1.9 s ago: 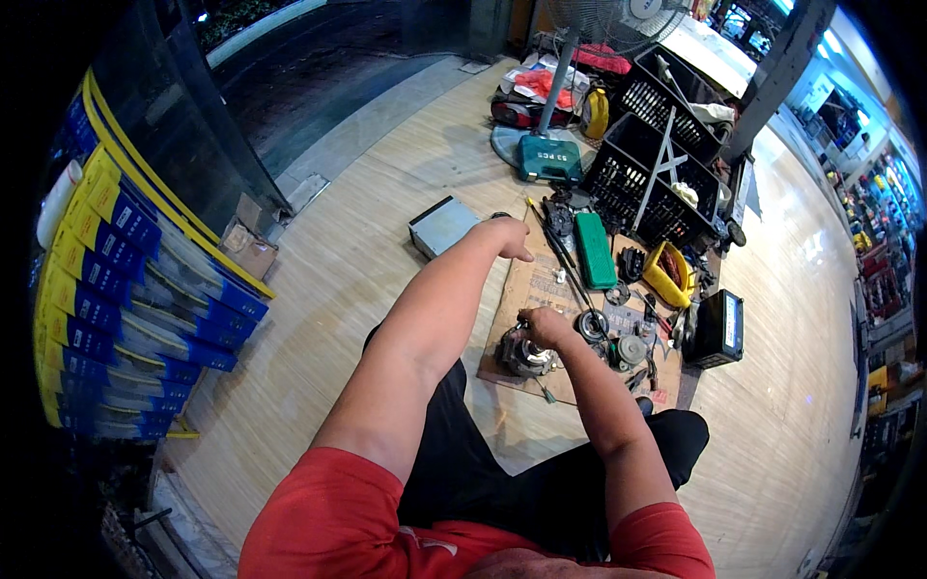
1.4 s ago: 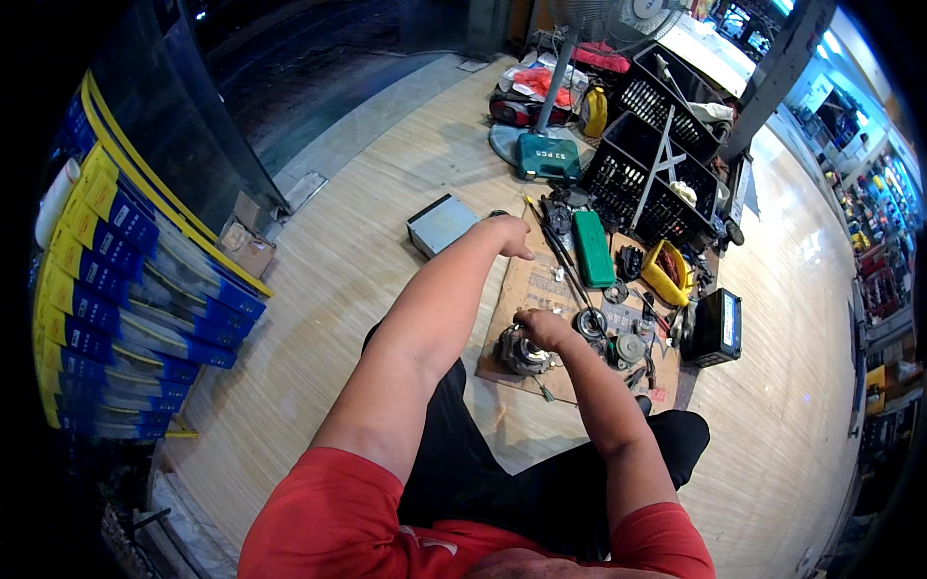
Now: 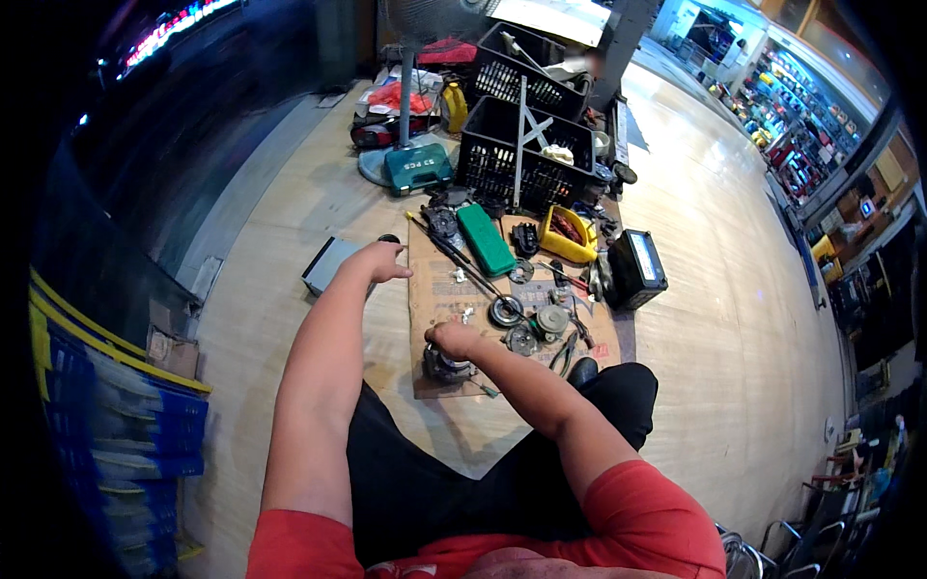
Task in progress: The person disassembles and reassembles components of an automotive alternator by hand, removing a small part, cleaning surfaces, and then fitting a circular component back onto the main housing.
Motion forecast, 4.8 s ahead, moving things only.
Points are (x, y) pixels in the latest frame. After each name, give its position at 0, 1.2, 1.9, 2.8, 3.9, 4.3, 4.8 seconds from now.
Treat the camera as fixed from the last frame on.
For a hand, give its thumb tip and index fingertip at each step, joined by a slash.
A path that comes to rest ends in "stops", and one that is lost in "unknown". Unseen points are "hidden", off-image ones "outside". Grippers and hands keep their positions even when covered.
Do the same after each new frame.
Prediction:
right hand: (436, 343)/(431, 341) (450, 332)/(446, 326) (453, 317)/(451, 315) (451, 320)/(447, 316) (441, 332)/(436, 326) (426, 331)/(441, 327) (438, 314)/(440, 318)

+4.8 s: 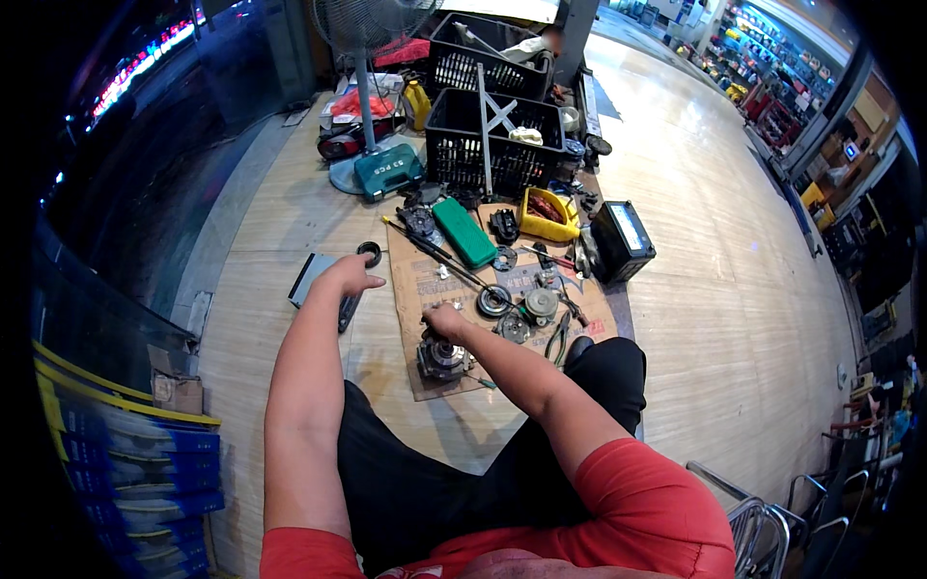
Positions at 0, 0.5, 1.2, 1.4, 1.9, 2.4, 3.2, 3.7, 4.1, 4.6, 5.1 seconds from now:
left hand: (381, 285)/(369, 257) (372, 290)/(360, 261) (359, 293)/(349, 266) (377, 288)/(366, 263) stops
right hand: (418, 317)/(420, 321) (411, 339)/(421, 330) (399, 340)/(392, 332) (411, 341)/(406, 327) (404, 320)/(420, 327) (403, 338)/(407, 327) (407, 337)/(419, 326) (410, 337)/(421, 327) stops

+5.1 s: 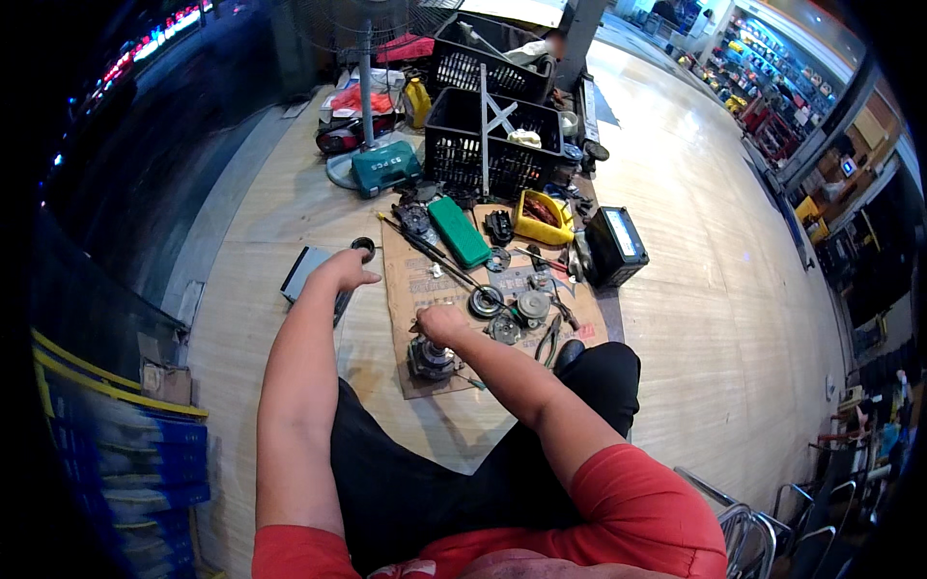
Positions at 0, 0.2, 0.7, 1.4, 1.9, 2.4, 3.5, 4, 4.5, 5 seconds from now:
right hand: (413, 334)/(429, 326) (416, 331)/(429, 325) (435, 330)/(438, 330) (486, 339)/(486, 334) (481, 342)/(480, 341) (479, 343)/(478, 342) (477, 351)/(481, 346) (476, 346)/(479, 346) (480, 356)/(479, 346) (471, 353)/(467, 338)

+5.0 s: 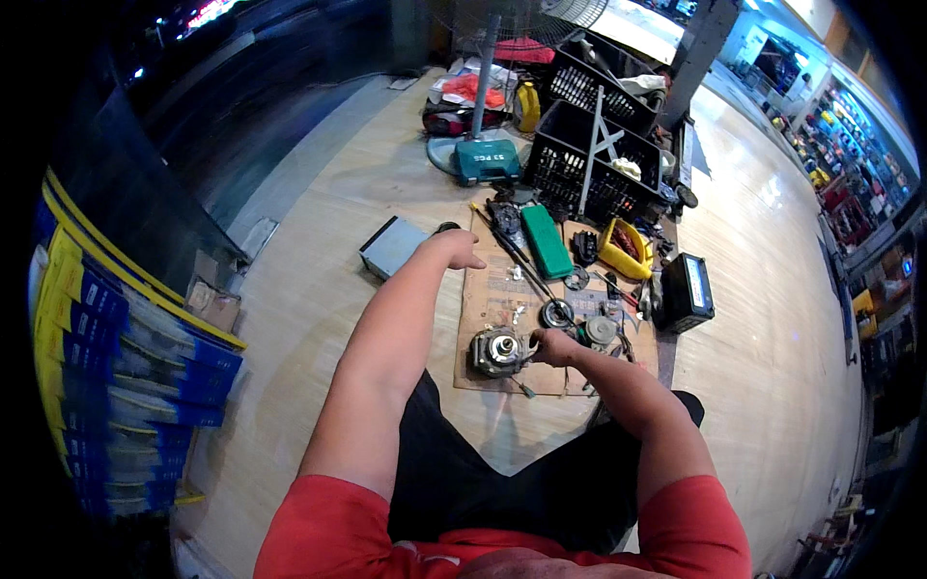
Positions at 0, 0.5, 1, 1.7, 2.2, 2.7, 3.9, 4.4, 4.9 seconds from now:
small thin metal tool: (529, 353) (525, 352) hidden hidden hidden hidden (584, 351) (584, 351) hidden
left hand: (481, 267)/(473, 239) (479, 267)/(473, 239) (465, 265)/(458, 238) (453, 280)/(452, 252) (454, 292)/(456, 262) (461, 337)/(466, 308) (502, 371)/(489, 330) stops
right hand: (533, 360)/(532, 345) (523, 355)/(528, 355) (547, 372)/(555, 371) (534, 368)/(535, 368) (531, 368)/(529, 366) (533, 367)/(529, 365) (526, 368)/(528, 368) stops

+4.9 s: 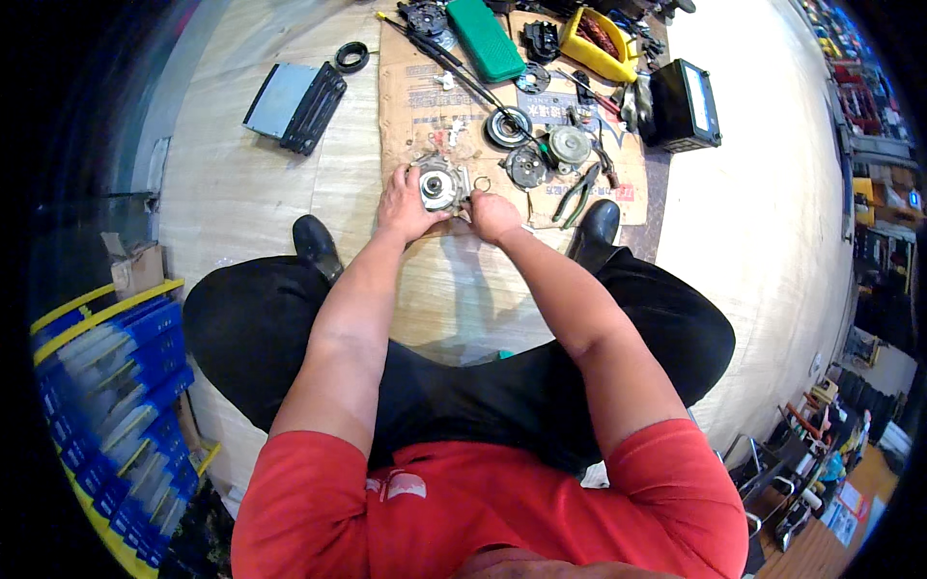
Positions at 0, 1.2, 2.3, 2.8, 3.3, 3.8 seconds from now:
right hand: (465, 207)/(477, 206) (474, 170)/(479, 169) (472, 173)/(477, 171) (453, 170)/(469, 174) (447, 172)/(460, 176) (448, 177)/(450, 174)

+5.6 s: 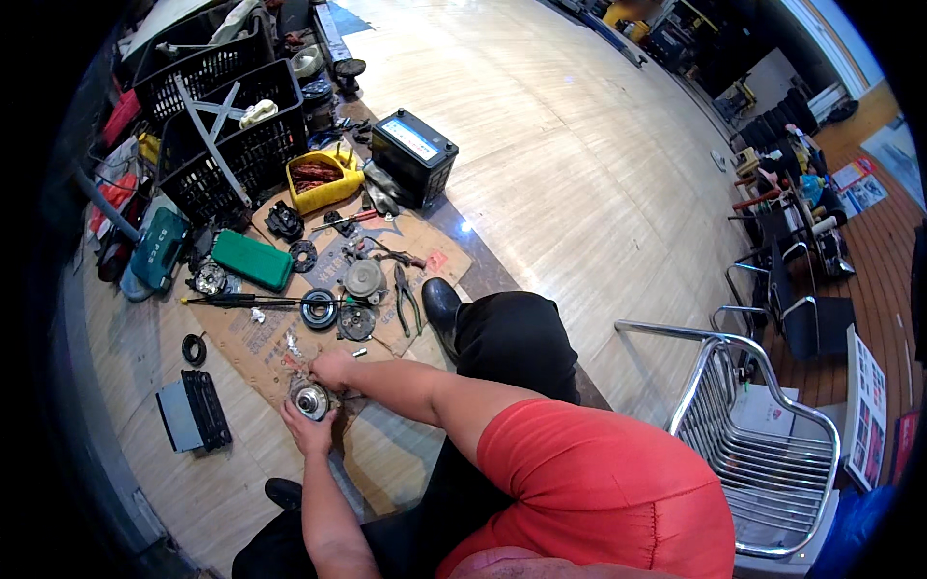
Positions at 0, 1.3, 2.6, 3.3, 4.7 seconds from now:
right hand: (314, 382)/(320, 375) (320, 359)/(324, 355) (326, 360)/(326, 356) (325, 364)/(326, 361) (325, 368)/(327, 364)

